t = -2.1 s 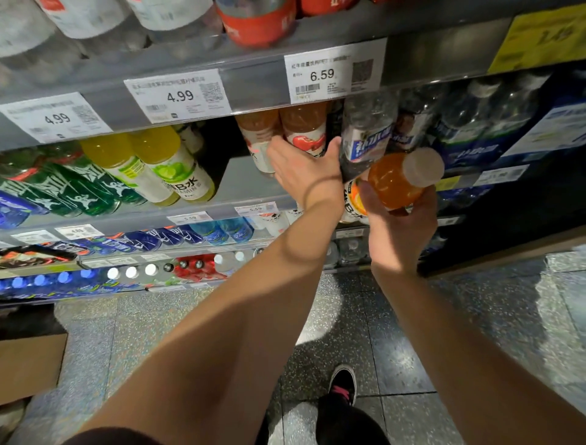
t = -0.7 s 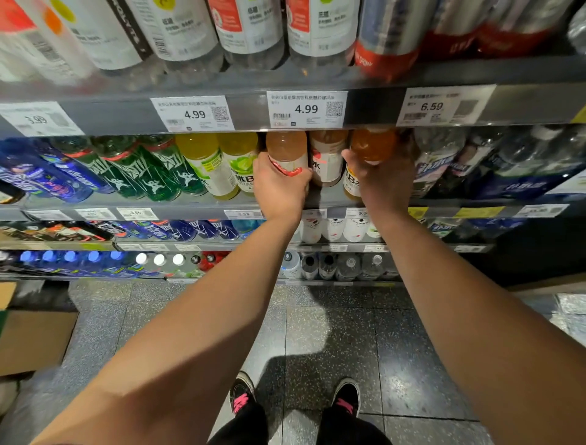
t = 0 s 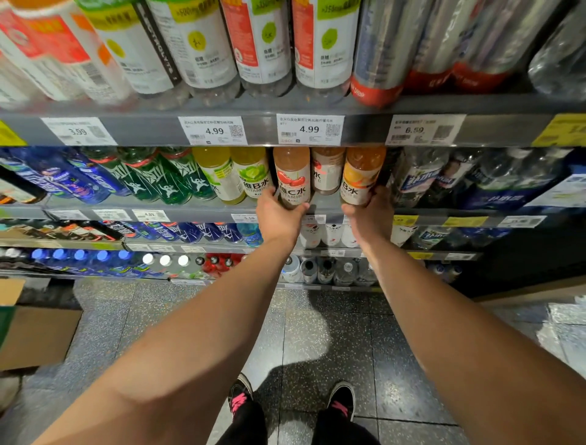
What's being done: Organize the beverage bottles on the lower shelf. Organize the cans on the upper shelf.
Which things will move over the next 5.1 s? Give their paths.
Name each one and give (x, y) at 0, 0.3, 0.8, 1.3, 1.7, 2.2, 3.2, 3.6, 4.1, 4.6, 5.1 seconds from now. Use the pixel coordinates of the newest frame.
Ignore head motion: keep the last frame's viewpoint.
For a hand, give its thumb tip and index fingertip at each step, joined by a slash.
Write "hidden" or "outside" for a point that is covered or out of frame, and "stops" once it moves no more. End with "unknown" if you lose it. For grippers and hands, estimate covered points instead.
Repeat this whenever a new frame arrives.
left hand: (310, 204)/(276, 190) (297, 203)/(276, 207) (177, 173)/(168, 170) unknown
right hand: (343, 207)/(365, 192) (334, 204)/(347, 214) (182, 180)/(226, 173) unknown

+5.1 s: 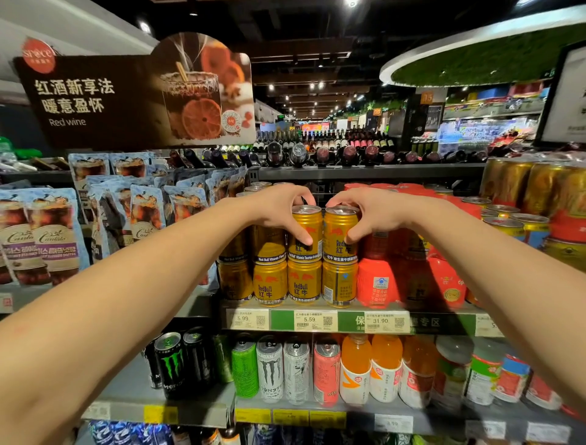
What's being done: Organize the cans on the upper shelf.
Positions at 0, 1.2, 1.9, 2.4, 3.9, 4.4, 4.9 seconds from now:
left hand: (313, 241)/(313, 208) (296, 376)/(285, 377) (308, 380)/(296, 359) (301, 362)/(290, 352) (290, 363)/(292, 349) (297, 362)/(289, 352) (296, 358)/(292, 341)
right hand: (346, 239)/(327, 210) (323, 363)/(328, 353) (331, 366)/(330, 357) (328, 369)/(330, 342) (313, 370)/(322, 342) stops

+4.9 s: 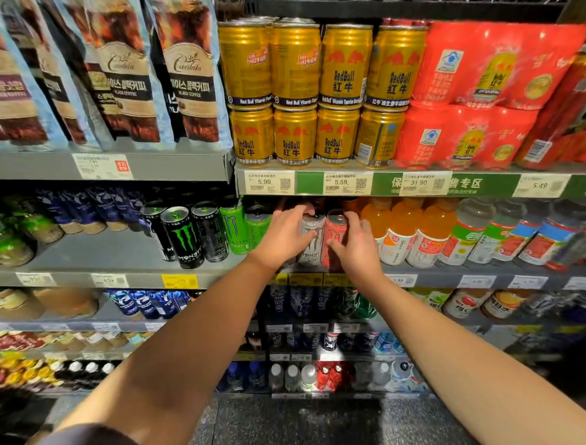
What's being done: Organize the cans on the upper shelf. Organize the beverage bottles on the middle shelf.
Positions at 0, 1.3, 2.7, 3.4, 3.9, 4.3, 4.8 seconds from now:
orange vitamin drink bottle: (432, 235) (433, 231) (421, 229) (426, 230) stops
left hand: (315, 228)/(311, 213) (384, 243)/(353, 234) (402, 251)/(383, 222) (411, 248)/(375, 232) (397, 252)/(370, 243) (378, 243)/(351, 235) (376, 242)/(349, 235)
right hand: (330, 238)/(345, 212) (422, 254)/(447, 232) (409, 246)/(435, 231) (414, 246)/(439, 229) (416, 252)/(442, 231) (415, 255)/(442, 239) (413, 254)/(439, 242)

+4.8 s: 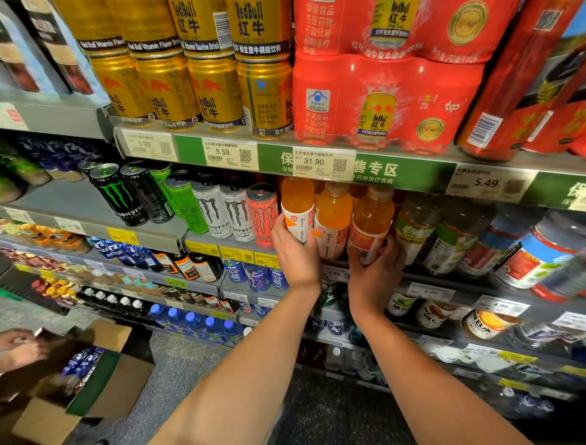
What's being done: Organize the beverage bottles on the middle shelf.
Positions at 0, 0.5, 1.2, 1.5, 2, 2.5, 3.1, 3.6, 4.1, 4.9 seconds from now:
red-capped silver Red Bull bottle: (585, 265) (585, 265) (585, 265) (585, 265) (585, 265) (585, 265) (585, 265) (585, 265) (585, 257) (575, 257)
left hand: (309, 227)/(281, 215) (312, 226)/(280, 207) (319, 240)/(288, 218) (318, 238)/(285, 223) (395, 269)/(373, 250) (462, 262)/(397, 237) (462, 261)/(403, 241) outside/(579, 275) outside/(558, 263) outside/(549, 277)
right hand: (350, 247)/(387, 238) (352, 246)/(388, 236) (359, 255)/(389, 238) (364, 252)/(389, 237) (431, 264)/(456, 260) (522, 273)/(567, 264) (527, 276)/(557, 262) outside outside outside

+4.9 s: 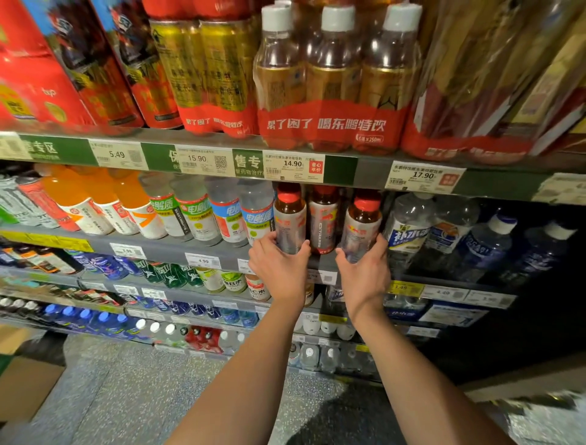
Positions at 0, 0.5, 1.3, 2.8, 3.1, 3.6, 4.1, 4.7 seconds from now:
left hand: (308, 241)/(278, 239) (303, 244)/(273, 245) (296, 246)/(274, 232) (303, 238)/(279, 227) (309, 232)/(281, 224) (303, 243)/(279, 224) (306, 246)/(279, 226) (302, 242)/(278, 228)
right hand: (339, 250)/(377, 237) (311, 255)/(335, 237) (307, 242)/(334, 219) (305, 253)/(330, 234) (312, 257)/(332, 239) (308, 256)/(325, 233) (354, 264)/(372, 256) (341, 250)/(373, 232)

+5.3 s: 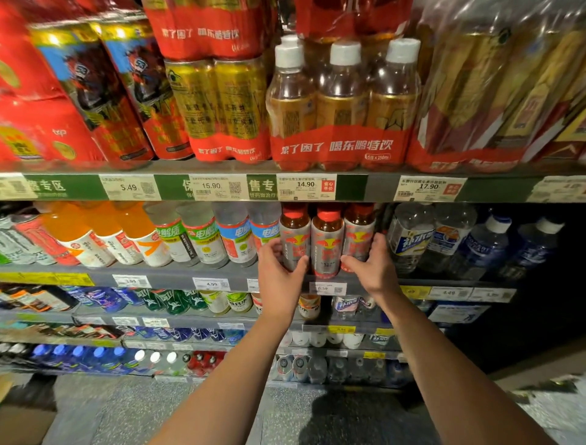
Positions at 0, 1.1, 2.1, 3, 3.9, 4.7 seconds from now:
clear bottle with blue-white label: (409, 238) (407, 237) (394, 240) (397, 237) (395, 233) (394, 232)
clear bottle with blue-white label: (446, 238) (446, 238) (446, 238) (442, 240) (434, 235) (434, 236)
left hand: (307, 256)/(284, 241) (422, 273)/(397, 250) (426, 260)/(398, 245) (458, 265)/(422, 231) (417, 253)/(380, 233) (414, 248)/(378, 228)
right hand: (342, 259)/(358, 242) (435, 267)/(455, 250) (477, 279)/(485, 264) (480, 262)/(493, 239) (432, 261)/(456, 236) (421, 263)/(451, 239)

